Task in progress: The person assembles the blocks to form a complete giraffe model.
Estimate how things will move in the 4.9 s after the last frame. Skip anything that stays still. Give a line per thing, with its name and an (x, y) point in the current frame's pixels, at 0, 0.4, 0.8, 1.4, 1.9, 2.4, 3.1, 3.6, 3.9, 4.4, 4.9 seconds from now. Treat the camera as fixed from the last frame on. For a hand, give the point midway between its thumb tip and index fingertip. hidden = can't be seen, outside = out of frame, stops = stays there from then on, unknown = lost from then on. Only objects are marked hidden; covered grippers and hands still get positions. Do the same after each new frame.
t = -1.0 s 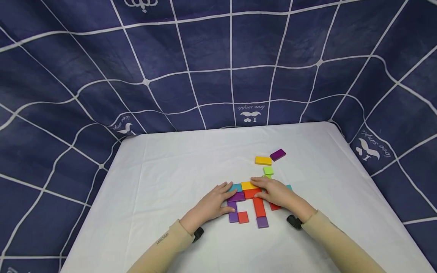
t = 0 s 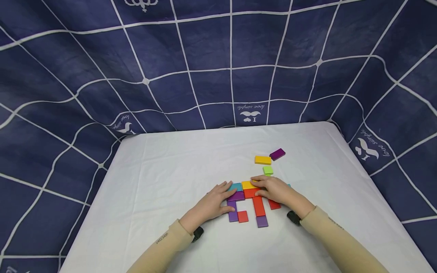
small red square block: (243, 217) (243, 217) (243, 217) (243, 217) (243, 223) (239, 228) stops
right hand: (251, 190) (251, 191) (251, 191) (243, 209) (240, 229) (235, 236) (236, 234) (240, 220) (253, 204) unknown

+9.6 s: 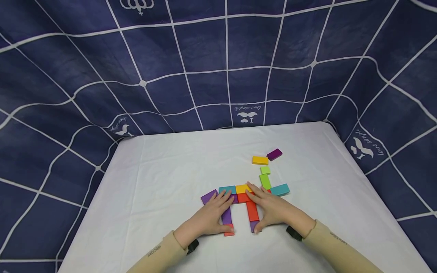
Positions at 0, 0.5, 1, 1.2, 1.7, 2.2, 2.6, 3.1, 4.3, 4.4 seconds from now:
right hand: (247, 215) (247, 214) (249, 197) (259, 187) (261, 183) (256, 186) (254, 187) (253, 186) (248, 222) (248, 222)

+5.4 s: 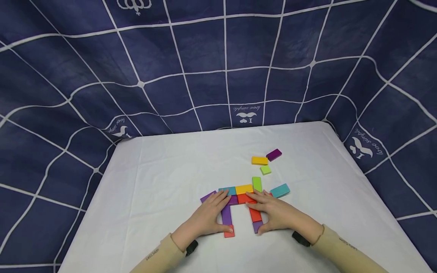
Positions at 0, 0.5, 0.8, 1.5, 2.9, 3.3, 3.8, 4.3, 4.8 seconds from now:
red rectangular block: (270, 201) (270, 201) (270, 201) (270, 202) (256, 166) (256, 167) (255, 170) stops
right hand: (250, 223) (259, 178) (262, 167) (265, 204) (252, 168) (253, 168) (252, 169) (251, 175) unknown

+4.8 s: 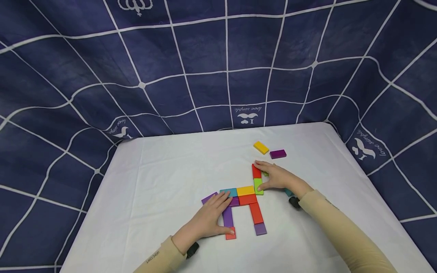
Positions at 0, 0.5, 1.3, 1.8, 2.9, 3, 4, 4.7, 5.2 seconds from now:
yellow rectangular block: (261, 147) (260, 148) (259, 149) (255, 154) (255, 158) stops

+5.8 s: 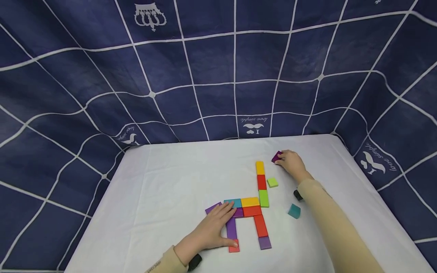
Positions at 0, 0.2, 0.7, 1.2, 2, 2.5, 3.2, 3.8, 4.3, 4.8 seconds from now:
dark purple rectangular block: (277, 157) (274, 156) (264, 152) (258, 155) stops
small lime green square block: (272, 182) (272, 182) (272, 182) (272, 182) (272, 182) (272, 182) (271, 182) (272, 175) (270, 158) (269, 156)
right hand: (277, 159) (274, 158) (263, 156) (258, 159) (256, 161) (257, 161) (268, 184) (270, 177) (270, 160) (270, 157)

